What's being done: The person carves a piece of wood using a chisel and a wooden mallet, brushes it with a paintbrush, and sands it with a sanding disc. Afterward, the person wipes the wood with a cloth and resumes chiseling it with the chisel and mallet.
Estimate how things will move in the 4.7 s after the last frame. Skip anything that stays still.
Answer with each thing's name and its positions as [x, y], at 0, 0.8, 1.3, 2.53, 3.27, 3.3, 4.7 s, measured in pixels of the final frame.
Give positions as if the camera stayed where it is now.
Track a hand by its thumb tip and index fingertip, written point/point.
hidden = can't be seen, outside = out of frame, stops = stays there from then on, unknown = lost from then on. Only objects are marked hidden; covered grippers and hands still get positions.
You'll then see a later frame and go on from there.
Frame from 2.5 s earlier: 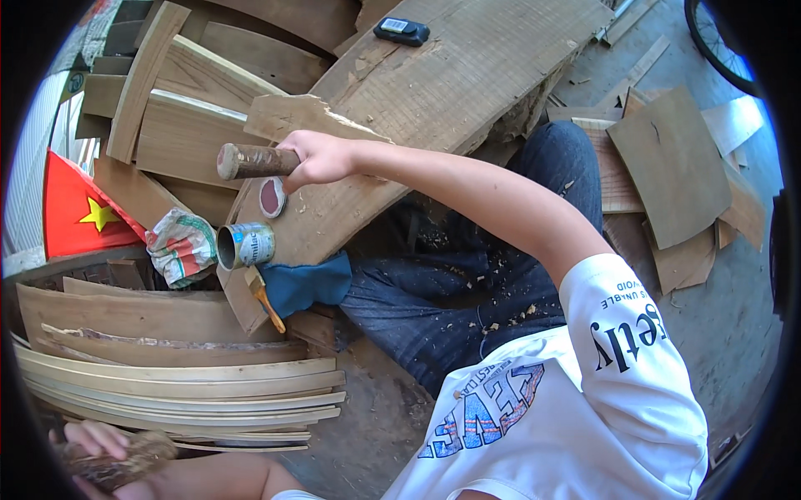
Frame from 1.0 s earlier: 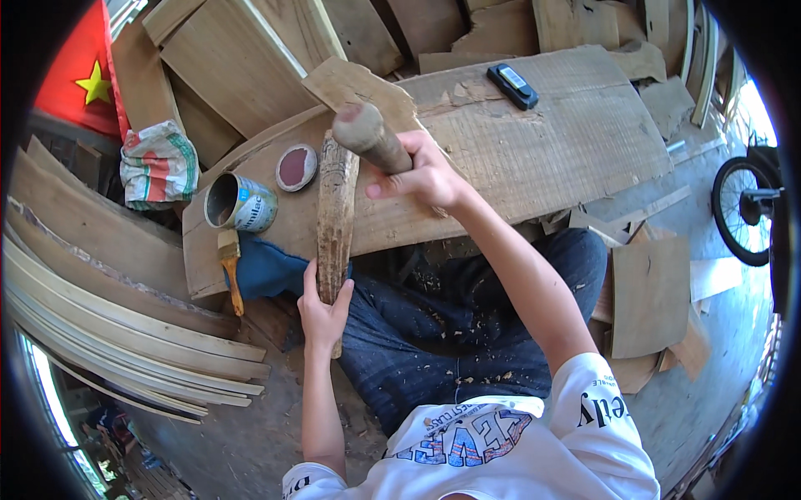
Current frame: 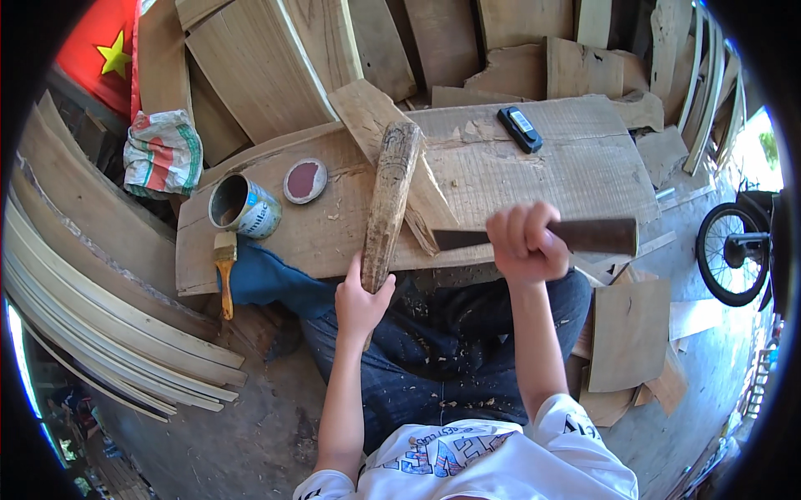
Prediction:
wooden-handled chisel: [538, 236] [440, 164] [398, 180] [307, 147] [300, 158] [305, 157] [317, 175]
club-shaped wooden mallet: [387, 215] [388, 218] [348, 217] [259, 165] [187, 178] [149, 136] [228, 247]
left hand: [392, 278]/[367, 250] [396, 279]/[368, 250] [352, 301]/[335, 272] [267, 303]/[253, 292] [200, 344]/[185, 313] [163, 362]/[148, 309] [259, 358]/[251, 336]
right hand: [541, 235]/[531, 246] [394, 181]/[407, 183] [382, 201]/[393, 191] [330, 193]/[338, 189] [327, 202]/[330, 192] [324, 202]/[327, 193] [352, 226]/[348, 215]

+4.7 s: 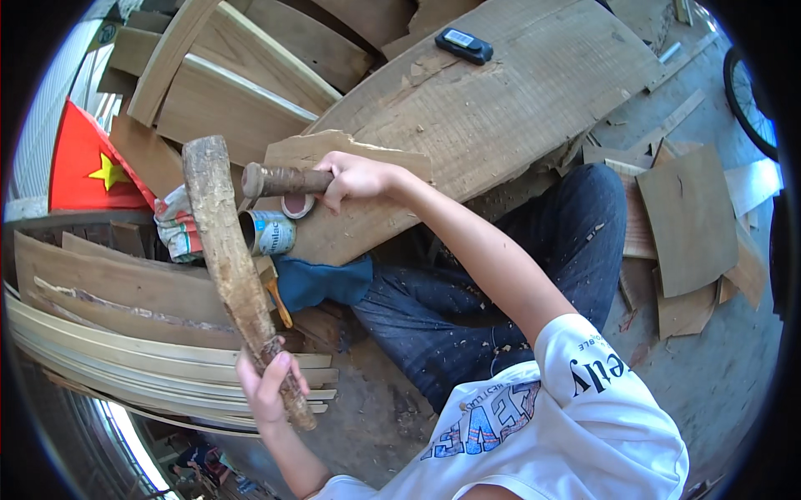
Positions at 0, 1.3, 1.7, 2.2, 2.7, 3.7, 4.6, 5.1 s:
wooden-handled chisel: [303, 181] [461, 89] [447, 52] [438, 64] [476, 74] [441, 73] stops
club-shaped wooden mallet: [237, 278] [304, 245] stops
rough-edged piece of wood: [350, 150] [388, 119] [412, 121] [414, 121] [415, 124] [422, 119] [429, 125] [346, 162]
left hand: [283, 353]/[279, 338] [369, 152]/[350, 143] [418, 89]/[400, 97] [412, 96]/[388, 105] [413, 98]/[386, 102] [412, 94]/[386, 99] [411, 102]/[386, 103] [414, 103]/[390, 103]
right hand: [330, 215]/[324, 208] [439, 117]/[451, 110] [423, 64]/[442, 78] [410, 86]/[423, 79] [443, 100]/[458, 92] [299, 331]/[307, 313] [308, 287]/[316, 266] [328, 230]/[341, 208]

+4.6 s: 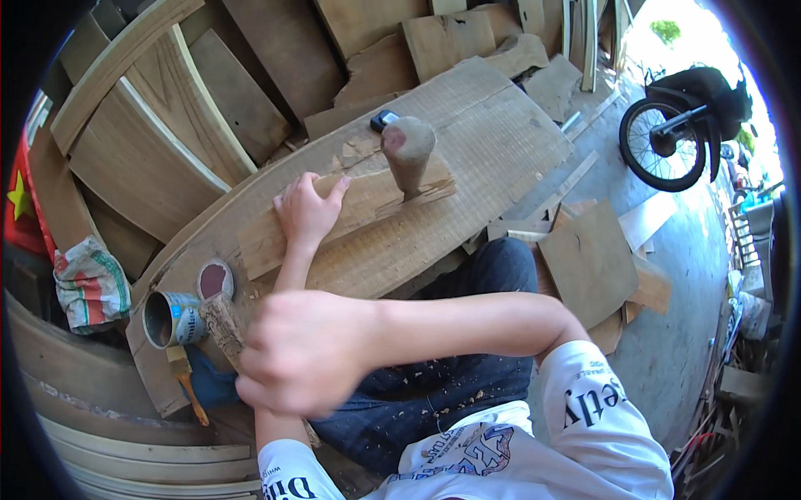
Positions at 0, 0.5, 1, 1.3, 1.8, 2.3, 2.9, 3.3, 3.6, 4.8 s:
wooden-handled chisel: [408, 160] [408, 160] [408, 160] [408, 160] [408, 160] [408, 160] [408, 160] [498, 290] [524, 346] [359, 214]
club-shaped wooden mallet: [229, 340] [229, 340] [229, 340] [229, 340] [239, 385] [356, 344] hidden [404, 278] [352, 299] [281, 362]
rough-edged piece of wood: [350, 207] [262, 241] [346, 211] [340, 212] [339, 208] [339, 208] [339, 208] [378, 208] [352, 269] [214, 225]
left hand: [340, 183]/[311, 181] [342, 184]/[314, 180] [352, 182]/[330, 177] [353, 179]/[335, 172] [375, 297]/[346, 278] [393, 389]/[370, 374] unknown
right hand: [280, 395]/[289, 373] [301, 332]/[314, 307] [503, 214]/[525, 199] [246, 373]/[241, 305] [228, 323]/[242, 294] [302, 233]/[307, 231] [435, 251]/[438, 252] [434, 259]/[443, 248] [450, 299]/[431, 309] [422, 234]/[422, 192]

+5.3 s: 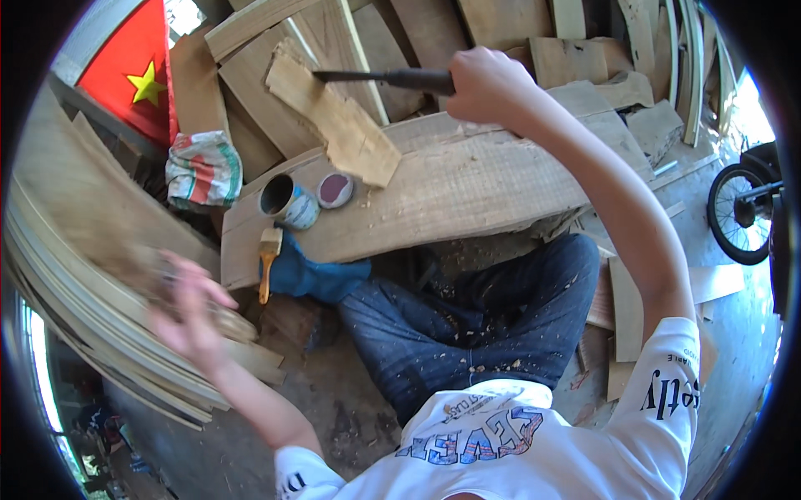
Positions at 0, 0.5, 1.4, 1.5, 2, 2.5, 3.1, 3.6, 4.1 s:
wooden-handled chisel: [403, 79] [386, 63] [418, 92] [422, 96] [441, 115] [488, 169] [542, 247] [601, 205] [612, 160]
club-shaped wooden mallet: [119, 244] [179, 222] [274, 197] [283, 196] [143, 152] [359, 220] [372, 203] stops
rough-edged piece of wood: [333, 119] [325, 115] [334, 134] [345, 150] [351, 103] [489, 267] [523, 242] [531, 166] [514, 157]
right hand: [460, 100]/[465, 90] [444, 85]/[449, 67] [433, 109]/[440, 97] [434, 131]/[444, 122] [476, 154]/[478, 144] [529, 281]/[529, 266] [521, 291]/[533, 297] [619, 280]/[627, 271] [647, 181]/[651, 191]

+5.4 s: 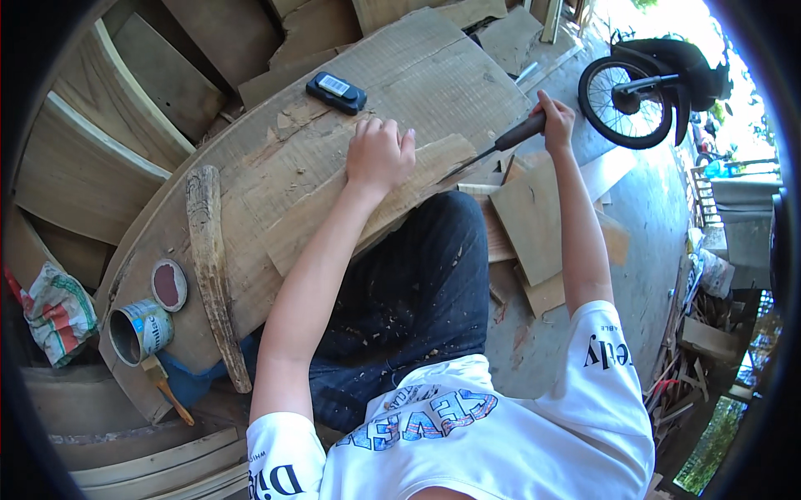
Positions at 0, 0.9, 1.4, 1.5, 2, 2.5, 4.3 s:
wooden-handled chisel: [503, 141] [495, 135] [486, 146] [479, 145] [463, 121] [478, 107] [477, 98]
rough-edged piece of wood: [376, 203] [373, 197] [369, 206] [363, 204] [362, 205] [366, 205] [313, 258]
left hand: [412, 136]/[396, 141] [410, 143]/[393, 145] [412, 133]/[384, 118] [405, 139]/[380, 132] [395, 149]/[386, 149] [387, 147]/[384, 151] [267, 390]/[256, 394]
right hand: [539, 94]/[533, 112] [518, 87]/[528, 88] [509, 100]/[508, 78] [501, 104]/[505, 88] [480, 92]/[503, 94] [502, 64]/[502, 69] [477, 106]/[493, 108]

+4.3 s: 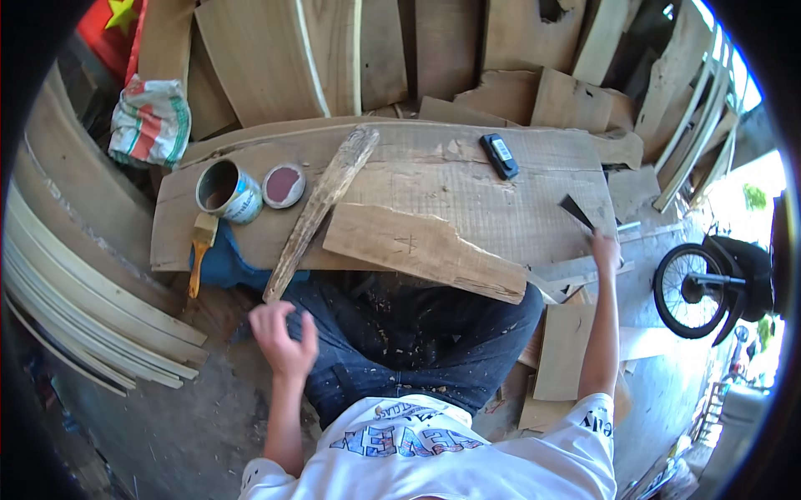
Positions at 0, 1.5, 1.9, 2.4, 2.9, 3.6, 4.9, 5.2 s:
rough-edged piece of wood: [425, 250] [425, 250] [425, 250] [439, 271] [451, 290] [438, 277] [443, 278] [435, 278]
small black device with label: [499, 155] [588, 376] [568, 373] stops
yellow-handled paintbrush: [200, 250] [200, 250] [195, 243] [358, 282] [430, 351] [252, 276] [351, 304] [203, 172]
left hand: [306, 315]/[294, 311] [238, 325]/[236, 326] [186, 271]/[186, 267] [304, 289]/[304, 289] [403, 317]/[404, 326] [248, 263]/[248, 260] [306, 278]/[317, 277] [192, 155]/[189, 159]
right hand: [587, 232]/[597, 241] [570, 350]/[573, 348] [530, 307]/[535, 297] [526, 312]/[521, 305] [555, 356]/[579, 337] [567, 338]/[567, 318] [542, 356]/[542, 302] [542, 358]/[538, 311]

